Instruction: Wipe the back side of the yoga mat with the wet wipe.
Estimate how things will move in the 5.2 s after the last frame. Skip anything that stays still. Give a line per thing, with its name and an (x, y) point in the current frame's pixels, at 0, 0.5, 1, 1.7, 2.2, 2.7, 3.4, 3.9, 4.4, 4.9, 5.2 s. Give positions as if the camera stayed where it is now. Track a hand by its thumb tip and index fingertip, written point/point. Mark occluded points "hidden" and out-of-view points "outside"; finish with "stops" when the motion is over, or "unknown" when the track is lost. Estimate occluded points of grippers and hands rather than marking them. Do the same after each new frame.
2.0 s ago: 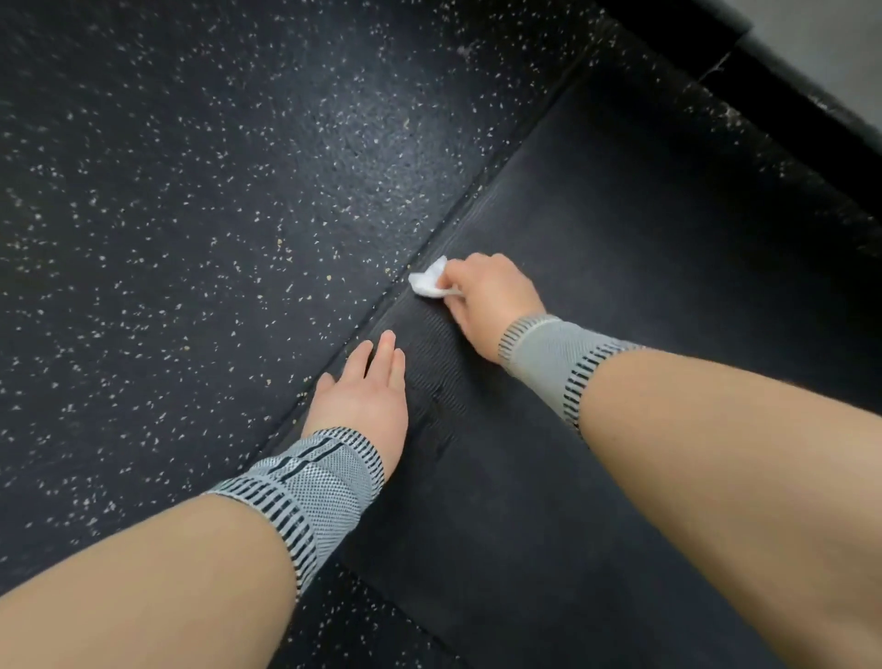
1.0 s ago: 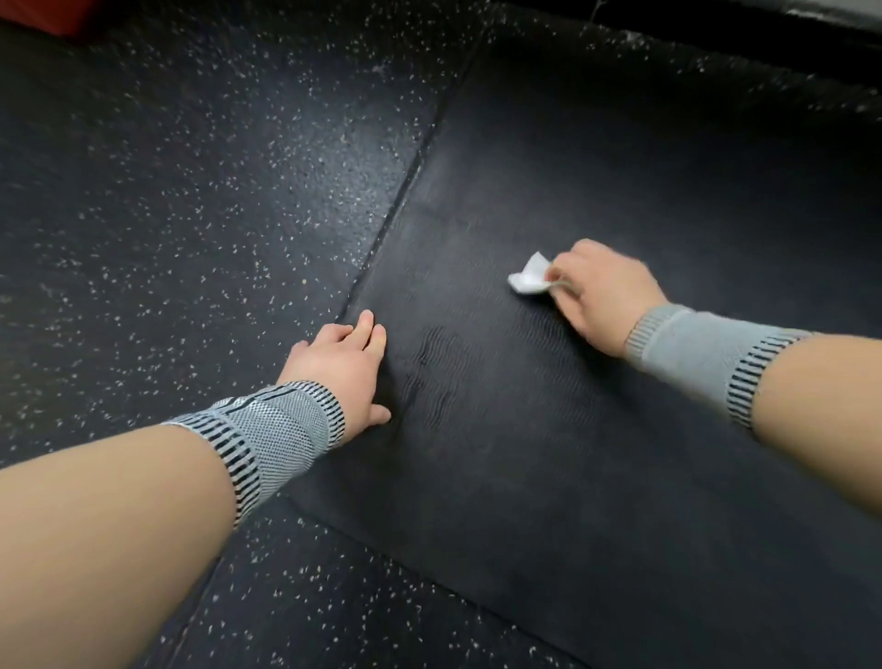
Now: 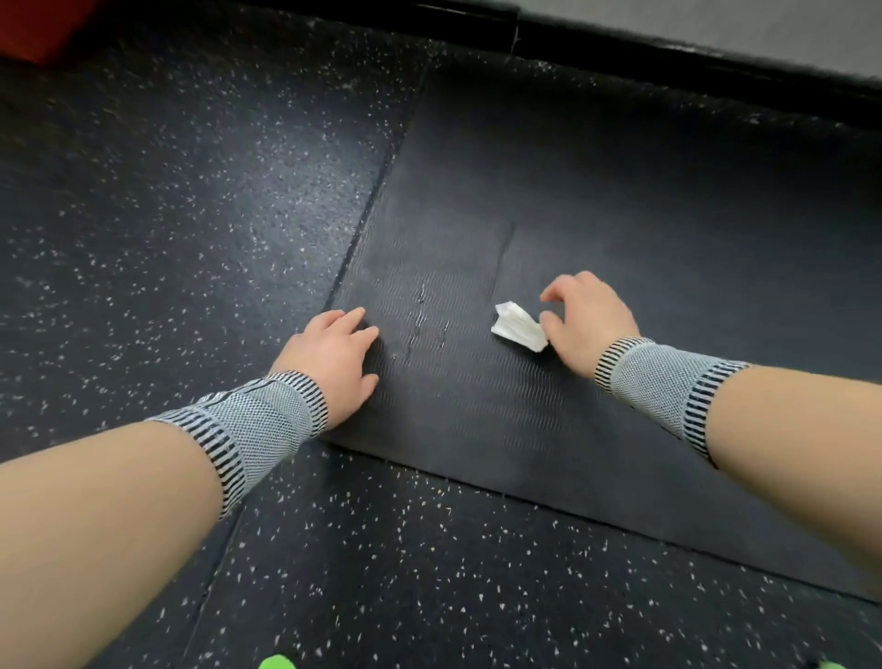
white wet wipe: (518, 327) (507, 244) (469, 328) (492, 312) (461, 313) (414, 343) (420, 301) (396, 293) (343, 323) (310, 381) (344, 308)
left hand: (379, 371)/(375, 318) (395, 367)/(391, 314) (397, 368)/(392, 315) (370, 383)/(366, 333) (369, 386)/(367, 335) (369, 387)/(368, 334) (367, 386)/(362, 333) (342, 370)/(343, 333) (298, 363)/(314, 339) (267, 364)/(294, 340) (270, 375)/(295, 350)
right hand: (543, 307)/(540, 299) (528, 245)/(515, 227) (483, 330)/(472, 326) (505, 318)/(498, 306) (472, 322)/(459, 309) (422, 356)/(408, 351) (439, 298)/(431, 284) (400, 307)/(389, 300) (357, 337)/(348, 332) (317, 381)/(317, 379) (357, 316)/(344, 305)

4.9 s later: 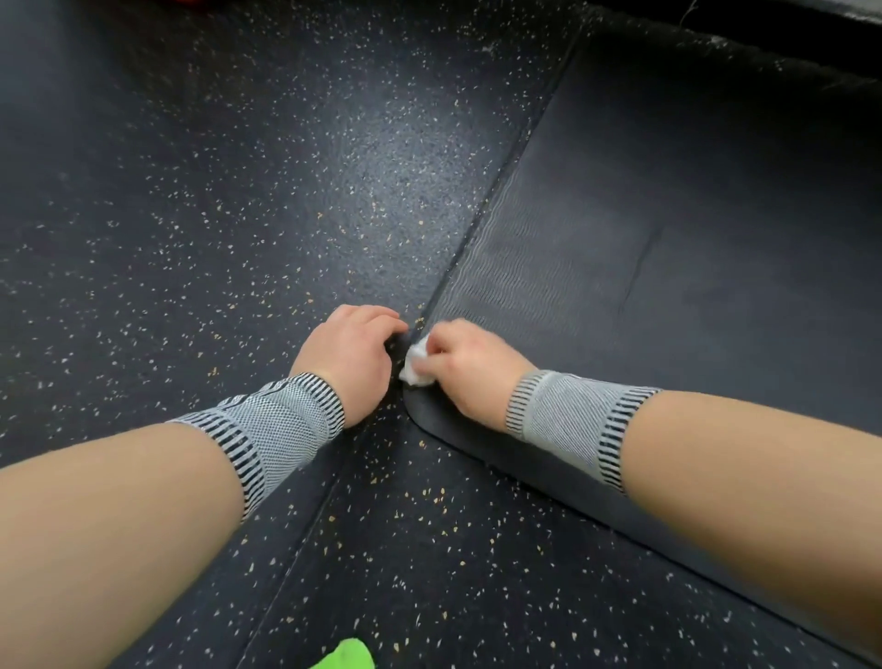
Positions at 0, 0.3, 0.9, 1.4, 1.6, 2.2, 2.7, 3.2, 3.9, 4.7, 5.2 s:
white wet wipe: (416, 364) (458, 292) (408, 418) (473, 407) (479, 440) (548, 445) (660, 532) (718, 546) outside outside outside
left hand: (376, 339)/(403, 318) (378, 351)/(402, 329) (379, 355)/(406, 329) (421, 358)/(447, 334) (436, 359)/(462, 337) (459, 362)/(486, 342) (551, 389)/(584, 373) (592, 435)/(627, 421) (785, 550)/(838, 548) outside outside
right hand: (424, 366)/(422, 364) (472, 303)/(457, 289) (437, 436)/(424, 427) (504, 418)/(500, 408) (514, 477)/(508, 467) (572, 453)/(569, 455) (692, 562)/(677, 553) (749, 560)/(728, 549) outside outside outside

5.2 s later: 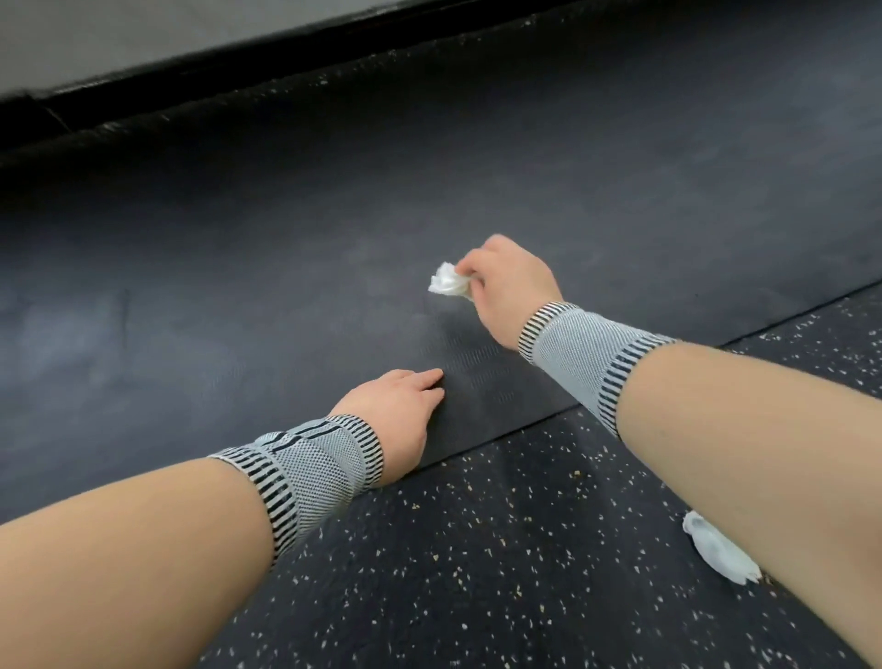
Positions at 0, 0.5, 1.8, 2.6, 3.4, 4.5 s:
white wet wipe: (449, 281) (468, 395) (468, 431) (719, 285) (604, 271) (653, 362)
left hand: (421, 413)/(448, 375) (417, 409)/(442, 382) (433, 399)/(457, 379) (523, 387)/(544, 366) (550, 345)/(562, 324) (597, 390)/(608, 367)
right hand: (478, 273)/(460, 260) (482, 373)/(465, 385) (496, 425)/(475, 422) (741, 304)/(742, 276) (630, 265)/(612, 261) (681, 362)/(655, 354)

